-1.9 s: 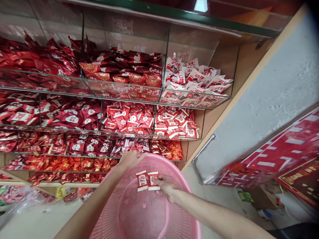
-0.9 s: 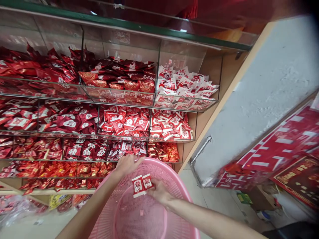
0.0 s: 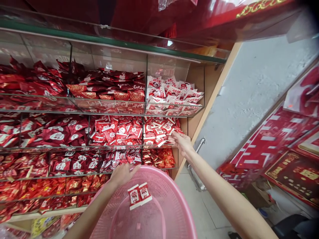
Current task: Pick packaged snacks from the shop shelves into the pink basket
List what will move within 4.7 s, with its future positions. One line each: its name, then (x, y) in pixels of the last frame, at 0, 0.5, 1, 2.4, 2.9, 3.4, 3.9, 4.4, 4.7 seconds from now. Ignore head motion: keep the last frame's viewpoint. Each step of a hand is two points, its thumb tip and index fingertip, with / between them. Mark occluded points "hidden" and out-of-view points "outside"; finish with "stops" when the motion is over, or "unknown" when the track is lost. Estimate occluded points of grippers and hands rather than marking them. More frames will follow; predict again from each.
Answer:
pink plastic basket: (140, 211) (137, 211) (138, 212) (138, 224) (138, 220) (140, 208) (142, 202) (140, 202) (138, 204)
red and white snack packet: (134, 197) (131, 195) (132, 194) (121, 204) (122, 205) (125, 205) (125, 202) (123, 204) (121, 206)
red and white snack packet: (145, 193) (141, 191) (142, 191) hidden (132, 200) (135, 201) (136, 195) (134, 196) (132, 197)
red and white snack packet: hidden (171, 136) (172, 125) hidden hidden hidden (146, 192) (144, 192) (142, 193)
right hand: (172, 132)/(173, 133) (172, 131)/(173, 131) (176, 127)/(178, 129) (124, 193)/(123, 196) (128, 187)/(124, 189) (133, 186)/(130, 188) (158, 160)/(158, 163) (176, 129)/(174, 128) (179, 127)/(176, 128)

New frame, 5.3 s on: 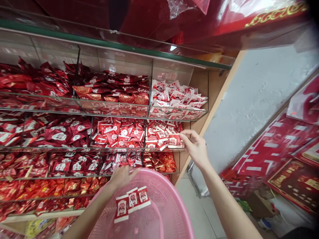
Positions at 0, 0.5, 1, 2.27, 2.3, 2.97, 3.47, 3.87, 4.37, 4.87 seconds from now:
pink plastic basket: (139, 211) (139, 216) (137, 227) (136, 234) (136, 234) (135, 233) (136, 220) (136, 215) (138, 210) (138, 221)
red and white snack packet: (122, 208) (122, 209) (121, 211) (120, 214) (120, 214) (118, 215) (119, 212) (119, 210) (121, 208) (122, 208)
red and white snack packet: (133, 199) (133, 200) (133, 201) (131, 206) (131, 206) (130, 206) (131, 203) (131, 201) stops
red and white snack packet: (174, 140) (178, 167) (142, 194) (142, 199) (141, 199) (142, 200) (142, 198) (142, 196) stops
red and white snack packet: hidden hidden hidden hidden hidden hidden hidden (179, 139) (181, 132) (156, 170)
right hand: (182, 135)/(181, 135) (176, 154)/(176, 160) (141, 189)/(143, 194) unknown

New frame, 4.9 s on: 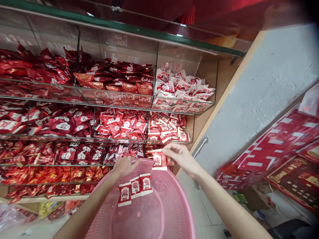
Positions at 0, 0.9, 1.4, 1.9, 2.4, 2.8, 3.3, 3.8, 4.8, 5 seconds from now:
pink plastic basket: (140, 206) (139, 212) (137, 214) (139, 213) (138, 212) (137, 211) (137, 210) (136, 205) (134, 215) (134, 215)
red and white snack packet: (125, 194) (124, 196) (121, 201) (123, 199) (122, 198) stops
red and white snack packet: (146, 184) hidden hidden hidden hidden hidden hidden (146, 199) stops
red and white snack packet: (159, 160) (135, 181) (124, 191) (127, 189) (126, 190) (127, 187) (131, 188) (131, 204) stops
right hand: (163, 150)/(164, 153) (133, 181)/(135, 181) (127, 184)/(128, 177) (126, 203)/(121, 182) (124, 204)/(121, 181) (126, 203)/(121, 178) (130, 203)/(131, 182) (142, 179)/(140, 162) (148, 217)/(143, 191) (142, 218)/(141, 190)

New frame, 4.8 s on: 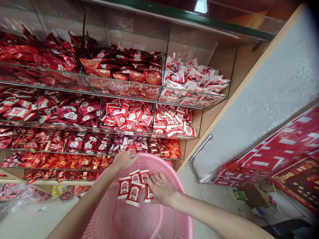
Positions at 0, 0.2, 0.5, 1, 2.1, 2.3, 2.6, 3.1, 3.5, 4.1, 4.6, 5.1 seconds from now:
pink plastic basket: (138, 202) (138, 203) (140, 204) (139, 205) (140, 185) (140, 184) (140, 184) (140, 180) (141, 181) (138, 198) (137, 201) (138, 203)
red and white snack packet: (150, 193) (149, 191) (154, 186) hidden (153, 188) (153, 188) (153, 186) (154, 184) (154, 184) (154, 188) (152, 183) (153, 184)
red and white snack packet: (134, 194) (135, 193) (133, 196) (140, 198) (142, 192) (142, 191) (142, 190) (142, 188) (142, 187) (142, 190) stops
red and white snack packet: hidden hidden hidden hidden hidden hidden (177, 122) (173, 120) (175, 123) (141, 172) (131, 191) (131, 192)
right hand: (151, 205)/(147, 182) (145, 206)/(144, 181) (131, 209)/(132, 187) (141, 211)/(137, 190) (181, 118)/(179, 119) (179, 117)/(178, 120) (174, 120)/(178, 130) (177, 119)/(178, 124) (184, 123)/(183, 126) (149, 167)/(154, 170) (133, 198)/(135, 200) (135, 198)/(135, 200)

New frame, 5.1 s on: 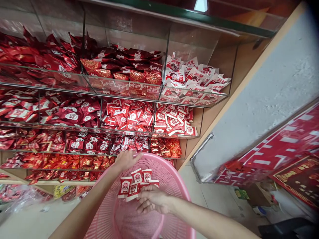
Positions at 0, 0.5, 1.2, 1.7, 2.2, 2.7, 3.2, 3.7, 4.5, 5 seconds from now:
pink plastic basket: (140, 202) (138, 203) (140, 193) (143, 186) (141, 187) (141, 187) (141, 190) (141, 199) (140, 195) (141, 187)
red and white snack packet: (155, 184) (154, 188) (155, 191) (157, 189) (155, 188) (155, 187) (155, 186) (156, 189) (154, 192) (154, 188)
red and white snack packet: hidden hidden hidden hidden hidden (179, 124) (180, 123) (142, 173) (145, 176) (145, 174)
right hand: (137, 198)/(137, 199) (136, 204)/(142, 214) (171, 156)/(168, 165) (185, 119)/(184, 122) (171, 135)/(168, 131) (181, 122)/(178, 122) (188, 120)/(188, 122) (149, 172)/(153, 173) (146, 169)/(152, 178) (176, 118)/(176, 118)

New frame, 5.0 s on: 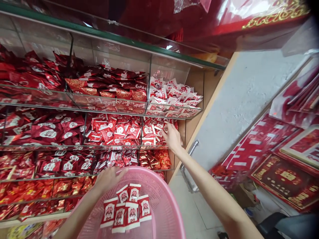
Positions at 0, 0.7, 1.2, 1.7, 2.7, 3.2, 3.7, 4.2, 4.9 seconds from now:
pink plastic basket: (130, 210) (128, 221) (128, 222) (128, 225) (132, 206) (130, 207) (130, 207) (132, 211) (130, 228)
red and white snack packet: (109, 212) (108, 213) (110, 210) (111, 211) (112, 209) (111, 210) (111, 210) (112, 210) (109, 219)
red and white snack packet: (132, 215) (132, 215) (132, 212) (133, 218) (135, 213) (134, 213) (134, 213) (136, 214) (132, 227)
red and white snack packet: (119, 218) (118, 218) (120, 215) (121, 216) (122, 215) (121, 216) (121, 216) (123, 216) (120, 229)
red and white snack packet: (165, 129) (166, 129) (143, 164) (125, 193) (128, 192) (126, 192) (126, 192) (128, 192) hidden
red and white snack packet: hidden hidden hidden hidden hidden (164, 130) (163, 135) (164, 143) (113, 206)
left hand: (128, 169)/(120, 175) (127, 169)/(120, 174) (128, 168)/(121, 174) (130, 168)/(122, 173) (131, 168)/(124, 170) (129, 167)/(122, 172) (130, 167)/(123, 172) (132, 168)/(124, 171) (130, 171)/(121, 176)
right hand: (163, 131)/(163, 130) (166, 123)/(166, 124) (153, 167)/(153, 168) (128, 202)/(126, 203) (166, 140)/(164, 141) (165, 130)/(164, 131) (168, 130)/(166, 129) (168, 147)/(169, 147) (113, 212)/(123, 205)

